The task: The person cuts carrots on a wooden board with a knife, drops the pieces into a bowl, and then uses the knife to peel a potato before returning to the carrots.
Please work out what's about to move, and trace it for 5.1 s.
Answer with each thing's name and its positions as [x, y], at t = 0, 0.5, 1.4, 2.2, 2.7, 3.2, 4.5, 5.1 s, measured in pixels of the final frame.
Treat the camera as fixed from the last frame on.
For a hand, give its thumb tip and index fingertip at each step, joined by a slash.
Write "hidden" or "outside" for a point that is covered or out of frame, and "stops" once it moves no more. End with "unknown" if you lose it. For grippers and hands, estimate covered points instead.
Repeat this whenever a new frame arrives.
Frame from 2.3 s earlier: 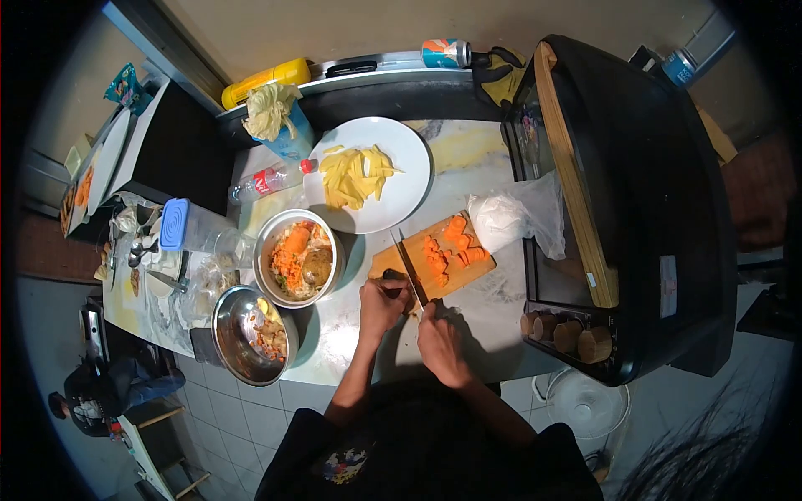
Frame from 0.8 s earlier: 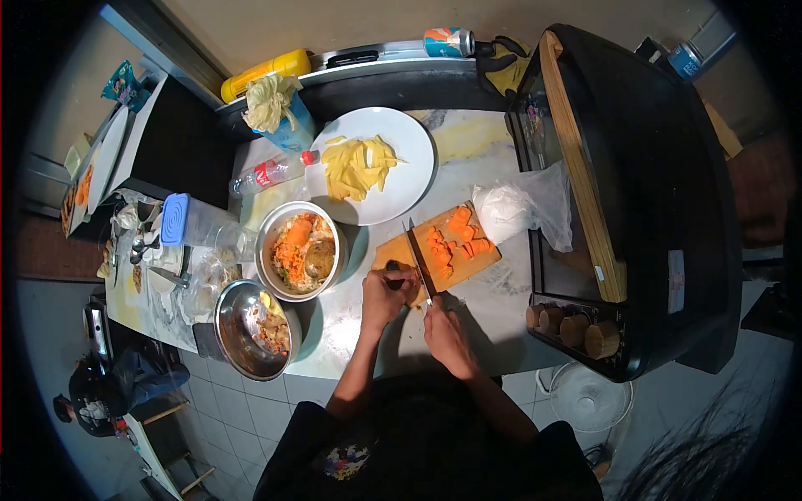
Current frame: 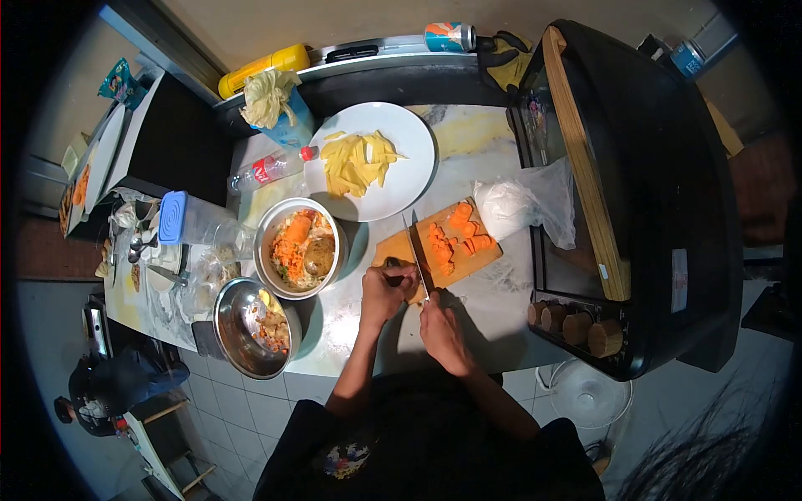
kitchen knife: [419, 262] [417, 259] [423, 265] [432, 262] [432, 264] [429, 265] [288, 256] [400, 235]
small bunch of carrot strips: [417, 276] [417, 275] [411, 275] [417, 272] [421, 269] [421, 268] [272, 256] [278, 250]
left hand: [408, 280]/[412, 269] [409, 279]/[412, 269] [406, 280]/[406, 270] [417, 282]/[413, 267] [419, 282]/[416, 264] [418, 274]/[415, 263] [274, 257]/[268, 249] [277, 256]/[278, 250]
right hand: [423, 311]/[432, 295] [423, 309]/[433, 299] [431, 313]/[438, 306] [442, 305]/[446, 300] [443, 305]/[447, 304] [438, 304]/[442, 307] [314, 283]/[324, 282] [412, 278]/[419, 282]

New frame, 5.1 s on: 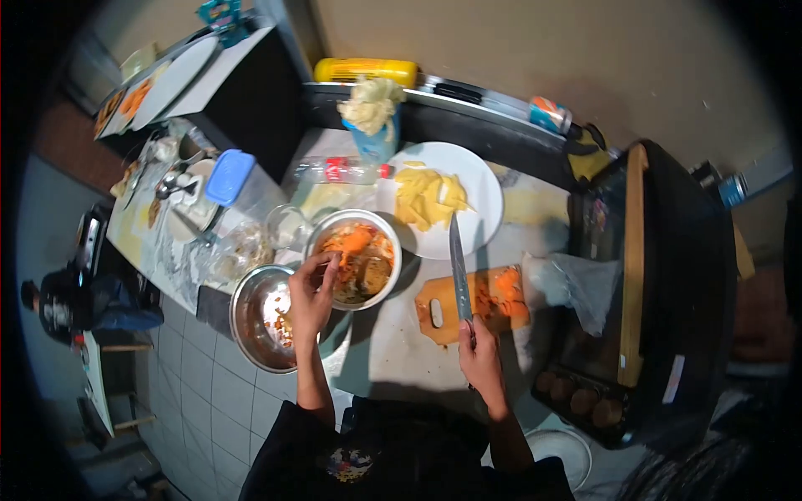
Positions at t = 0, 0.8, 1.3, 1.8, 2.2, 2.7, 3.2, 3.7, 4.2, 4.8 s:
kitchen knife: [461, 283] [517, 329] [516, 327] [517, 328] [517, 329] [495, 322] [465, 318] [466, 316] stops
pinch of diced carrot: [504, 308] [504, 308] [502, 325] [504, 328] [498, 334] [415, 308] [335, 285] [336, 280] [315, 268] hidden
left hand: [339, 263]/[339, 257] [483, 329]/[479, 312] [481, 327]/[476, 315] [485, 330]/[483, 321] [478, 332]/[478, 322] [407, 304]/[403, 292] [345, 283]/[338, 271] [349, 283]/[343, 269] [325, 274]/[320, 265] [450, 316]/[452, 307]
right hand: [461, 325]/[463, 330] [507, 363]/[506, 367] [506, 361]/[506, 364] [506, 364]/[505, 367] [505, 365]/[505, 369] [488, 358]/[487, 360] [463, 354]/[464, 359] [463, 352]/[463, 358] stops

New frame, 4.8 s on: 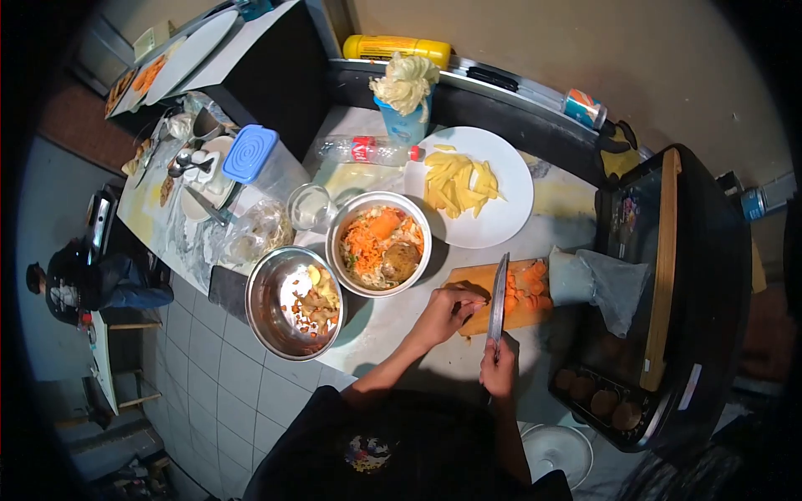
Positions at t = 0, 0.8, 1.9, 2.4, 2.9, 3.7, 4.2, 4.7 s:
small carrot slice: hidden [484, 286] [493, 294] [490, 300] stops
left hand: [478, 307]/[480, 299] [477, 284]/[487, 276] [490, 300]/[492, 292] [486, 308]/[488, 301] stops
right hand: [490, 340]/[486, 350] [492, 340]/[488, 349] [492, 349]/[493, 351] [491, 345]/[491, 345] [491, 346]/[493, 345] [481, 345]/[490, 333] stops

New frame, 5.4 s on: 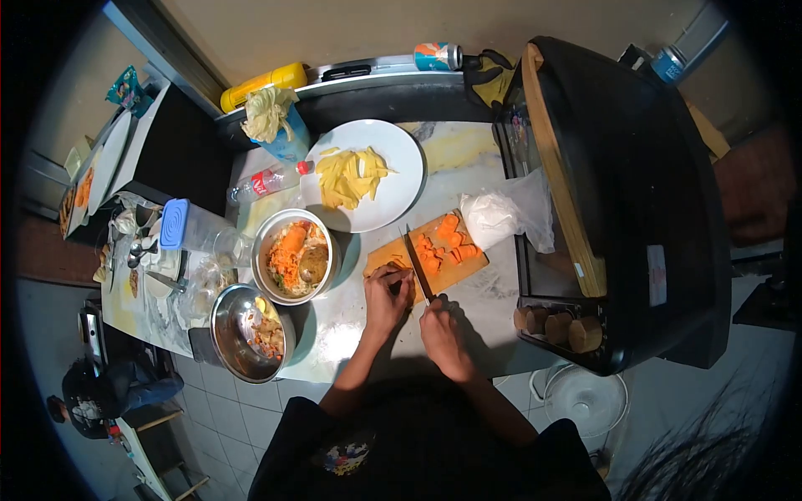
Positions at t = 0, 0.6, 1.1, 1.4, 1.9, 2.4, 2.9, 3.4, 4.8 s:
small carrot slice: [412, 273] [410, 268] [412, 268] [416, 270] [408, 277] [415, 298] [419, 303] [421, 305] [412, 302]
left hand: [407, 280]/[409, 272] [409, 278]/[406, 268] [410, 279]/[409, 267] [412, 277]/[410, 268] [401, 283]/[403, 268] [407, 301]/[409, 283] [414, 306]/[415, 292] [415, 306]/[413, 297] [411, 308]/[406, 304]
right hand: [424, 315]/[434, 311] [436, 318]/[441, 316] [440, 317]/[443, 312] [440, 317]/[444, 314] [432, 324]/[437, 325] [433, 331]/[439, 334] [434, 334]/[439, 336] [435, 335]/[437, 337] [430, 338]/[432, 339]

